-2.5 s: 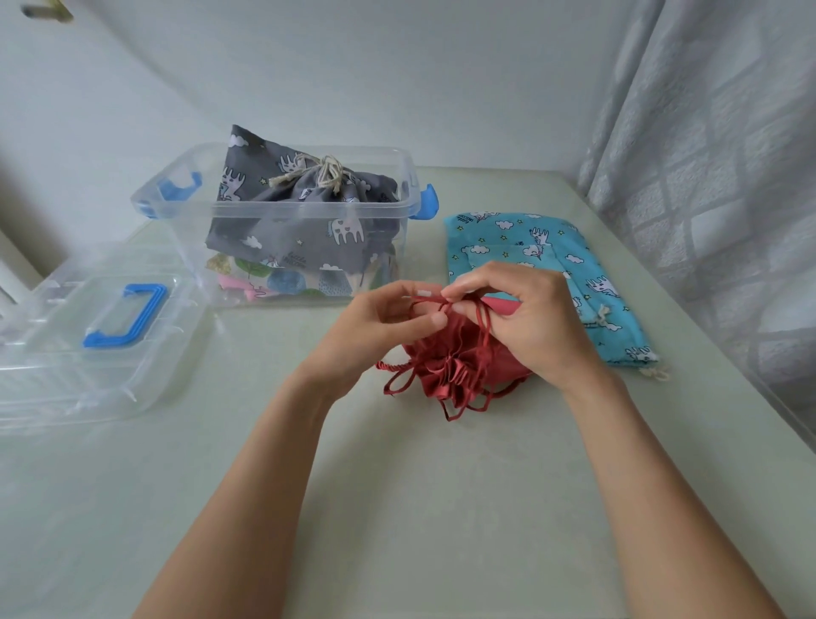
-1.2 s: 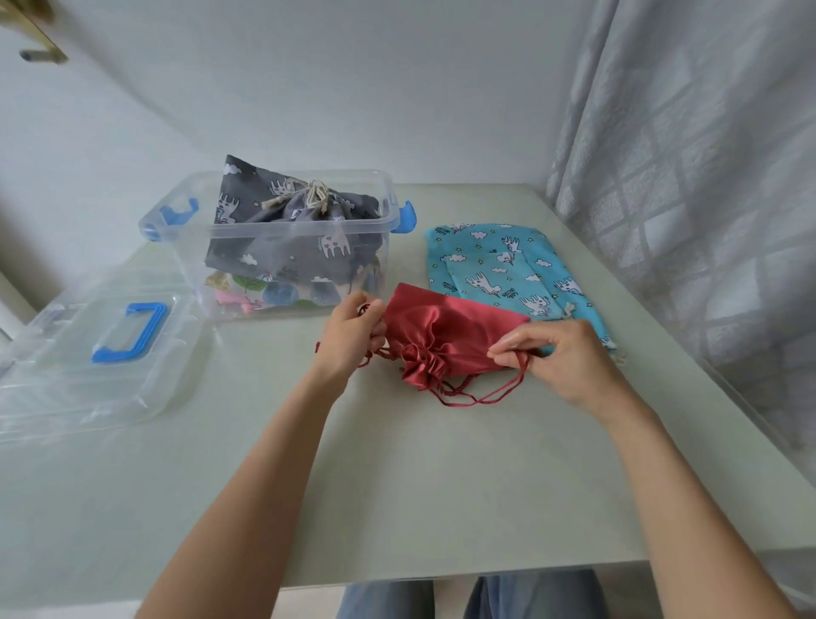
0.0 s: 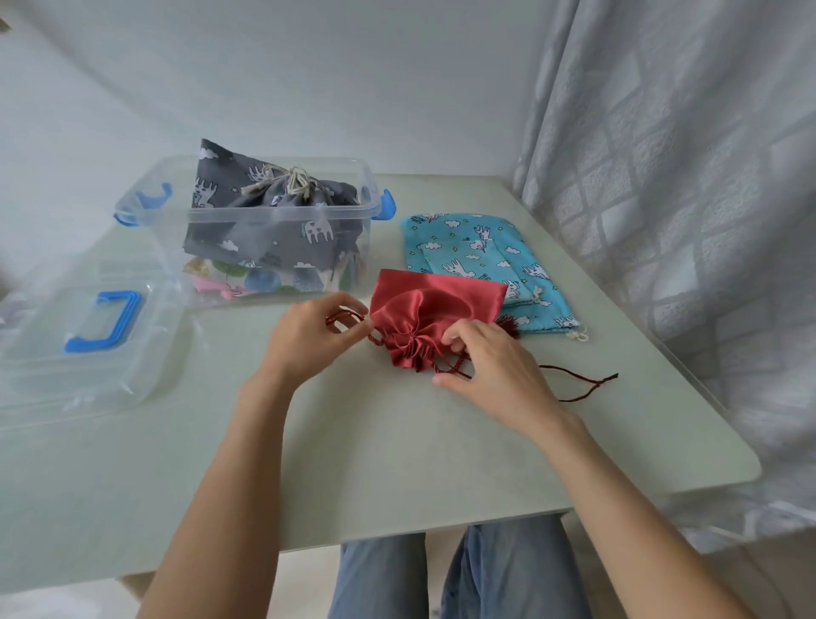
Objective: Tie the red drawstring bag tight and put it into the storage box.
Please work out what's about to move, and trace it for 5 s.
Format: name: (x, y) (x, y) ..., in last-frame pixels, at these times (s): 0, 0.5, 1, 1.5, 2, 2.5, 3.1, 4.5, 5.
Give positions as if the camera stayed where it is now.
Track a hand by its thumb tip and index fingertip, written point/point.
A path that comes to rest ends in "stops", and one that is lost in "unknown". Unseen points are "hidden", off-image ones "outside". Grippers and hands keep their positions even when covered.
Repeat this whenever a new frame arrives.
red satin drawstring bag: (431, 310) (426, 311) (416, 321) (405, 296) (410, 295) (415, 294) (421, 291) (431, 297) (432, 307)
left hand: (374, 322)/(367, 317) (362, 308)/(365, 316) (373, 304)/(360, 340) (375, 273)/(392, 275) (348, 258)/(368, 297) (410, 330)/(386, 308) (367, 318)/(371, 327) (414, 273)/(439, 270) (429, 285)/(436, 275)
right hand: (432, 375)/(445, 340) (460, 352)/(468, 352) (454, 263)/(445, 284) (410, 290)/(409, 285) (415, 282)/(416, 292) (420, 289)/(419, 295) (422, 297)/(423, 302) (428, 289)/(426, 294) (429, 275)/(426, 287)

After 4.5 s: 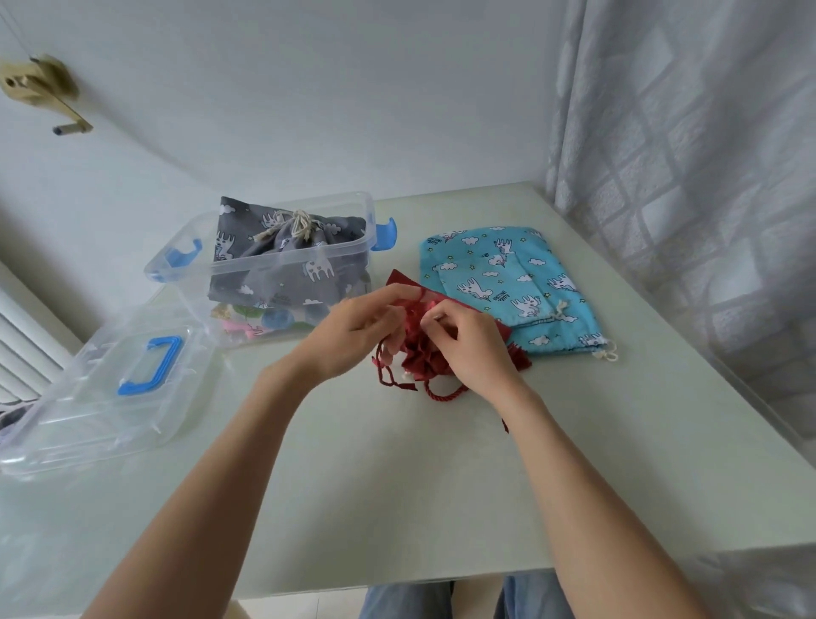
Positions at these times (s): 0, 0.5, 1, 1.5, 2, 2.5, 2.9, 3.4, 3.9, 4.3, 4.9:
red satin drawstring bag: (423, 327) (423, 338) (416, 337) (423, 356) (410, 355) (408, 352) (401, 355) (395, 336) (398, 350) (371, 353) (372, 360)
left hand: (399, 306)/(425, 300) (416, 316)/(425, 305) (407, 310)/(408, 308) (421, 347)/(426, 343) (409, 332)/(408, 340) (393, 313)/(395, 330) (393, 330)/(392, 324) (356, 312)/(360, 305) (365, 370)/(374, 366) (352, 389)/(359, 391) (337, 345)/(334, 322)
right hand: (422, 318)/(423, 323) (419, 305)/(417, 317) (421, 310)/(414, 328) (419, 315)/(422, 339) (415, 331)/(417, 326) (426, 324)/(421, 322) (410, 329)/(412, 320) (436, 304)/(438, 300) (475, 364)/(476, 360) (474, 382)/(477, 377) (400, 410)/(403, 352)

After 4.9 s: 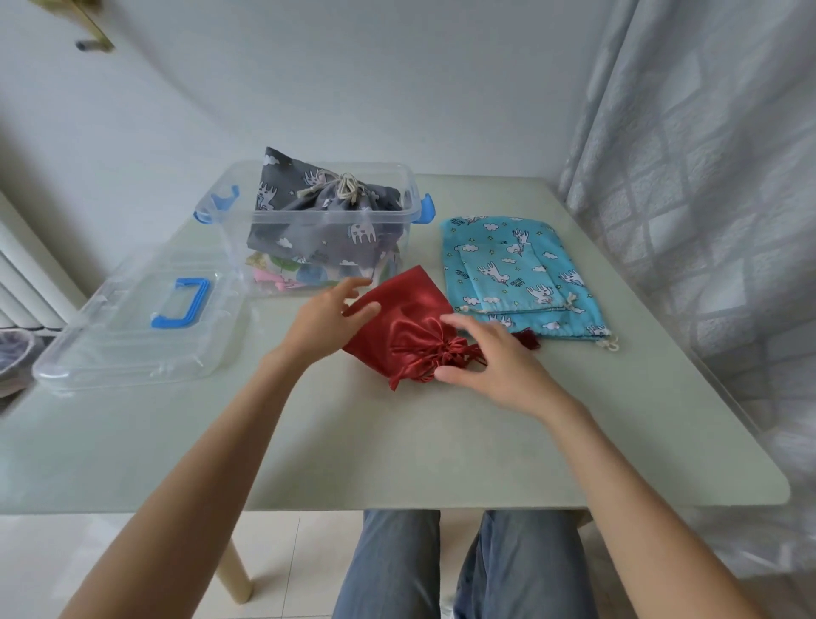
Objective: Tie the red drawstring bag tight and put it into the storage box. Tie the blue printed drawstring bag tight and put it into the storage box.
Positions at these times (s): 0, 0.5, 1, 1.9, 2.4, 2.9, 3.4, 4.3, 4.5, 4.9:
red satin drawstring bag: (408, 323) (368, 216) (282, 141) (297, 200) stops
small blue printed drawstring bag: (507, 281) (507, 281) (507, 281) (507, 281) (507, 281) (512, 275) (507, 272) (495, 295) (490, 296) (488, 303)
left hand: (376, 306)/(372, 285) (307, 216)/(318, 180) (243, 136)/(242, 128) (309, 146)/(319, 137) (457, 303)/(462, 289) (465, 295)/(467, 295) (432, 265)/(438, 284) (446, 276)/(428, 301) (462, 280)/(449, 305) (442, 279)/(456, 277)
right hand: (436, 369)/(440, 319) (430, 217)/(430, 201) (328, 143)/(320, 125) (351, 156)/(342, 152) (517, 296)/(505, 290) (568, 305)/(557, 290) (584, 289)/(579, 295) (546, 276)/(558, 297) (520, 293)/(524, 320) (523, 283)/(518, 268)

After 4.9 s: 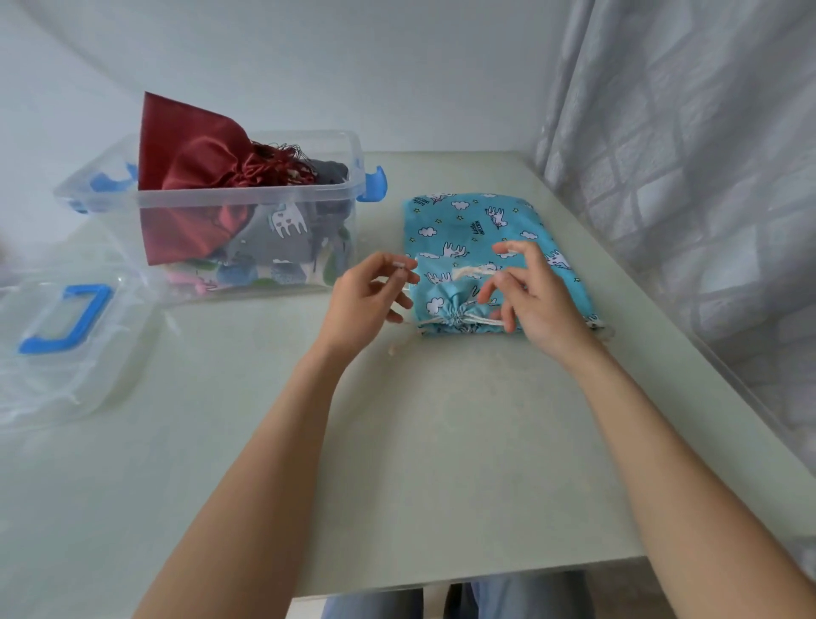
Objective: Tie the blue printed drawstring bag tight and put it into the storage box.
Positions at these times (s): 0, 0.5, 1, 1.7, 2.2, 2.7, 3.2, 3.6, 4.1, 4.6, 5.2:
small blue printed drawstring bag: (456, 296) (467, 287) (438, 312) (457, 303) (457, 307) (450, 297) (436, 301) (444, 301) (438, 301) (443, 301) (429, 308)
left hand: (398, 269)/(414, 266) (409, 248)/(422, 237) (421, 233)/(429, 216) (429, 279)/(451, 282) (434, 276)/(435, 285) (365, 252)/(351, 261) (407, 281)/(404, 255) (406, 295)/(405, 296) (416, 318)/(406, 308) (410, 315)/(403, 316) (401, 329)/(404, 335)
right hand: (497, 269)/(491, 250) (501, 253)/(506, 256) (419, 274)/(415, 273) (458, 285)/(460, 263) (459, 279)/(458, 263) (520, 247)/(515, 266) (447, 317)/(457, 307) (460, 303)/(458, 307) (450, 310)/(454, 315) (476, 308)/(484, 317) (441, 295)/(429, 296)

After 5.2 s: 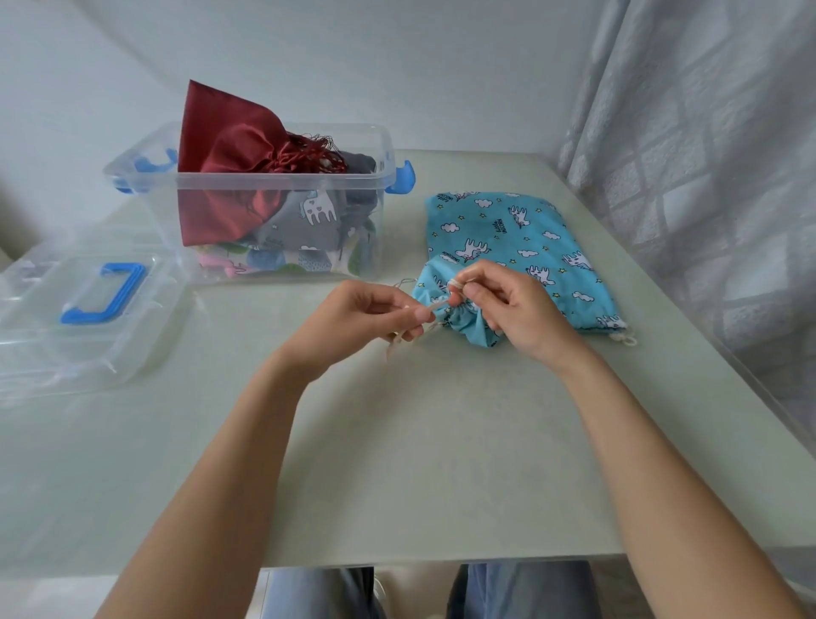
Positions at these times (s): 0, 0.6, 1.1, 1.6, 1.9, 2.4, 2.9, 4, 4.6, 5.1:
small blue printed drawstring bag: (451, 300) (459, 299) (463, 305) (458, 311) (457, 301) (466, 304) (461, 299) (453, 308) (457, 304) (518, 343)
left hand: (427, 316)/(428, 323) (440, 328)/(459, 295) (456, 306)/(456, 282) (444, 287)/(445, 272) (448, 315)/(436, 293) (449, 301)/(447, 297) (435, 279)/(440, 269) (400, 286)/(402, 289) (367, 300)/(405, 254) (499, 315)/(486, 288)
right hand: (465, 287)/(453, 287) (456, 291)/(462, 297) (449, 293)/(456, 301) (451, 286)/(453, 300) (451, 293)/(453, 307) (458, 293)/(466, 285) (456, 282)/(458, 276) (465, 315)/(483, 314) (474, 321)/(464, 301) (608, 347)/(574, 347)

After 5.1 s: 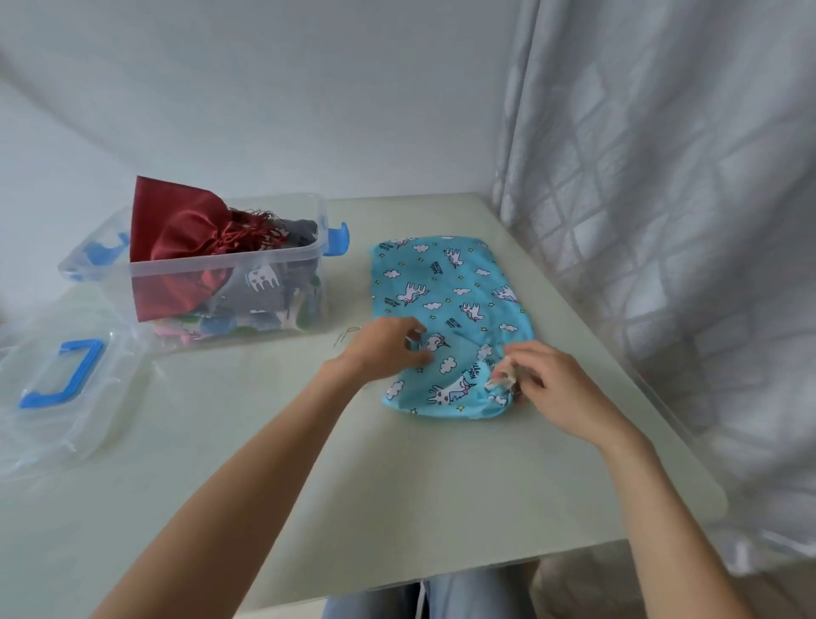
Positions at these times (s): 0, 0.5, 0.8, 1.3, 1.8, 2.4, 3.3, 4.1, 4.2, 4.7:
small blue printed drawstring bag: (446, 380) (374, 304) (170, 177) (184, 237) (193, 253) stops
large blue printed drawstring bag: (446, 296) (446, 296) (446, 296) (446, 296) (446, 296) (446, 296) (433, 297) (427, 297) stops
left hand: (433, 354)/(422, 330) (327, 285)/(318, 260) (136, 174)/(119, 150) (208, 246)/(213, 201) (200, 193)/(205, 180) (388, 365)/(386, 350) (324, 325)/(332, 333) (306, 310)/(325, 313) (312, 313)/(327, 319) (310, 316)/(313, 325)
right hand: (523, 374)/(496, 377) (434, 306)/(435, 280) (257, 179)/(254, 155) (226, 235)/(217, 202) (257, 189)/(245, 187) (518, 368)/(508, 339) (535, 356)/(528, 339) (515, 357)/(511, 354) (504, 362)/(503, 345) (530, 332)/(525, 337)

